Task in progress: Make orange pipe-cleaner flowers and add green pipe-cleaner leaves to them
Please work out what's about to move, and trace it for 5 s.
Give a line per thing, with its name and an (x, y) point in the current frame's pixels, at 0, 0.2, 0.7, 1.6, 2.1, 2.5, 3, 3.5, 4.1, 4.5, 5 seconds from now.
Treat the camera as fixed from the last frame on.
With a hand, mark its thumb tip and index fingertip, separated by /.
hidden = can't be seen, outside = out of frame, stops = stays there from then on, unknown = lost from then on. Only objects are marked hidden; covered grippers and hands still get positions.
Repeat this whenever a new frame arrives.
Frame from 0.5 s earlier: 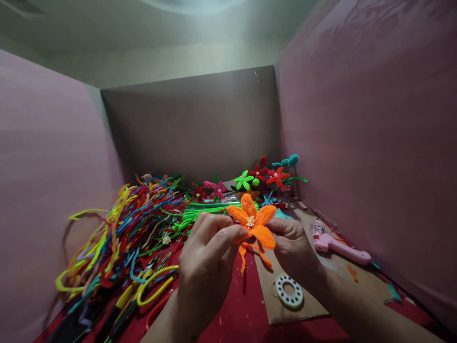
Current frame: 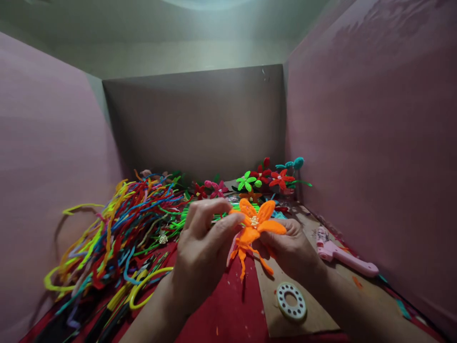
orange pipe-cleaner flower: (254, 222) (256, 223) (249, 224) (254, 224) (257, 241) (260, 241) (265, 234) (272, 231) (268, 233) (253, 218) (253, 213)
left hand: (231, 229)/(243, 222) (233, 232)/(243, 232) (234, 245)/(246, 241) (235, 229)/(244, 221) (251, 215)/(247, 225) (242, 211)/(241, 214) (266, 243)/(271, 218) (278, 268)/(277, 216) (286, 265)/(273, 219) (256, 227)/(254, 236) (262, 232)/(263, 236)
right hand: (258, 232)/(262, 251) (259, 230)/(263, 249) (254, 235)/(257, 247) (259, 233)/(259, 245) (264, 248)/(262, 262) (263, 248)/(262, 259) (260, 246)/(262, 257) (262, 238)/(267, 252) (261, 232)/(263, 248) (261, 234)/(253, 240) (262, 235)/(259, 246)

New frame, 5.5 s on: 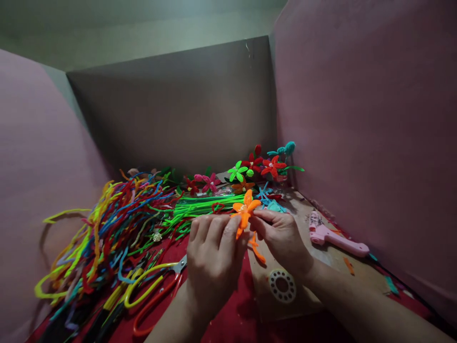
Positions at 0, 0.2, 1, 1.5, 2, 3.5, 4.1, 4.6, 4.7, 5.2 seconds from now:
orange pipe-cleaner flower: (246, 210) (244, 212) (245, 210) (244, 218) (240, 226) (224, 221) (228, 218) stops
left hand: (243, 235)/(245, 224) (243, 238)/(249, 229) (216, 226)/(210, 207) (245, 237)/(245, 228) (241, 237)/(239, 226) (233, 234)/(241, 231) (233, 227)/(242, 226) (232, 226)/(234, 225) stops
right hand: (248, 218)/(242, 223) (247, 218)/(244, 225) (251, 217)/(254, 233) (250, 227)/(255, 242) (241, 235)/(245, 245) (233, 233)/(235, 245) (235, 234)/(231, 242) (235, 230)/(239, 242) (237, 230)/(239, 234) (245, 234)/(232, 231)

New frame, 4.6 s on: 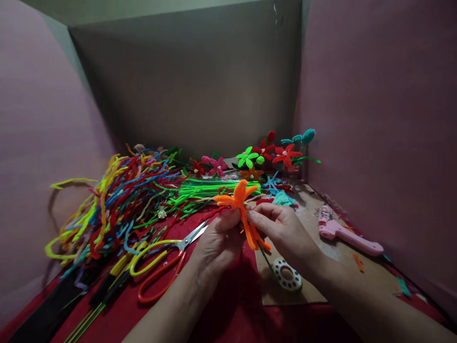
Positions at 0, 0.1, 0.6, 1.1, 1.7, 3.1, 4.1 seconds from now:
orange pipe-cleaner flower: (239, 199) (238, 199) (240, 200) (241, 202) (242, 204) (248, 213) (240, 203)
left hand: (243, 209)/(244, 208) (242, 210)/(243, 209) (243, 212)/(246, 209) (248, 212)/(250, 212) (247, 217)/(249, 230) (251, 225)/(252, 236) (247, 221)/(243, 223)
right hand: (246, 213)/(249, 226) (249, 214)/(250, 218) (256, 218)/(242, 215) (252, 223)/(249, 226) (252, 218)/(250, 218) (252, 227)/(248, 224) (262, 229)/(254, 225)

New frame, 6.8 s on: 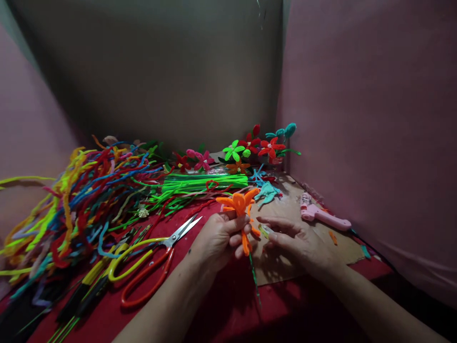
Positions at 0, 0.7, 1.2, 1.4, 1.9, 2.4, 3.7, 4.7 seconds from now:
orange pipe-cleaner flower: (239, 204) (243, 204) (251, 207) (256, 211) (258, 216) (261, 216) (271, 214) (264, 207)
white perforated spool: (266, 232) hidden hidden hidden hidden hidden (270, 248) (286, 241)
left hand: (255, 218)/(249, 225) (257, 219)/(253, 229) (261, 221)/(264, 227) (263, 226)/(261, 237) (267, 229)/(262, 237) (270, 234)/(261, 234) (260, 226)/(258, 224) (257, 225)/(256, 226)
right hand: (268, 236)/(258, 224) (257, 230)/(256, 235) (271, 225)/(277, 240) (264, 224)/(269, 237) (264, 225)/(267, 237) (263, 224)/(259, 224) (267, 222)/(264, 221) (271, 219)/(268, 222)

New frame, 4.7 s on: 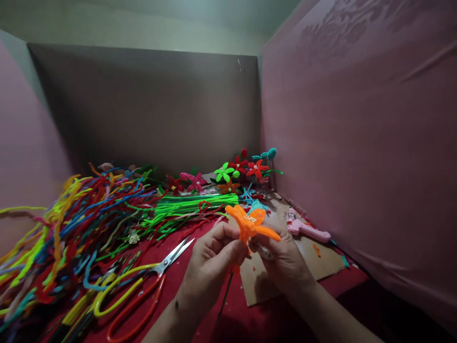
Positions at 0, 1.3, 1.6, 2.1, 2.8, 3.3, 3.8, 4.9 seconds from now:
orange pipe-cleaner flower: (249, 224) (247, 226) (247, 226) (256, 232) (260, 232) (258, 227) (251, 225) (251, 224)
left hand: (243, 241)/(242, 241) (241, 247)/(247, 254) (242, 246)/(246, 252) (250, 242)/(248, 252) (252, 244)/(253, 242) (245, 258)/(253, 235) (245, 249)/(250, 249) (242, 248)/(249, 249)
right hand: (255, 234)/(253, 238) (251, 239)/(245, 241) (252, 241)/(245, 246) (255, 245)/(250, 249) (252, 247)/(253, 240) (251, 240)/(251, 233) (250, 241)/(250, 244) (251, 238)/(252, 236)

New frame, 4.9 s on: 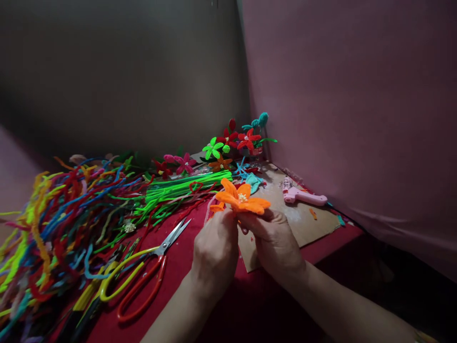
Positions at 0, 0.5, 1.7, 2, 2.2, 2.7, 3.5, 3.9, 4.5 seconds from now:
orange pipe-cleaner flower: (241, 200) (246, 208) (243, 208) (242, 196) (237, 197) (236, 197) (233, 196) (232, 198) (201, 177)
left hand: (233, 225)/(240, 225) (242, 225)/(244, 236) (237, 222)/(240, 235) (238, 217)/(239, 214) (233, 222)/(237, 219) (232, 216)/(236, 224) (231, 218)/(233, 223) (226, 217)/(234, 231) (197, 197)/(200, 210)
right hand: (240, 215)/(242, 213) (249, 222)/(248, 221) (244, 224)/(242, 220) (243, 209)/(243, 216) (238, 209)/(243, 218) (239, 212)/(239, 219) (235, 213)/(237, 212) (233, 216)/(234, 216) (203, 196)/(198, 192)

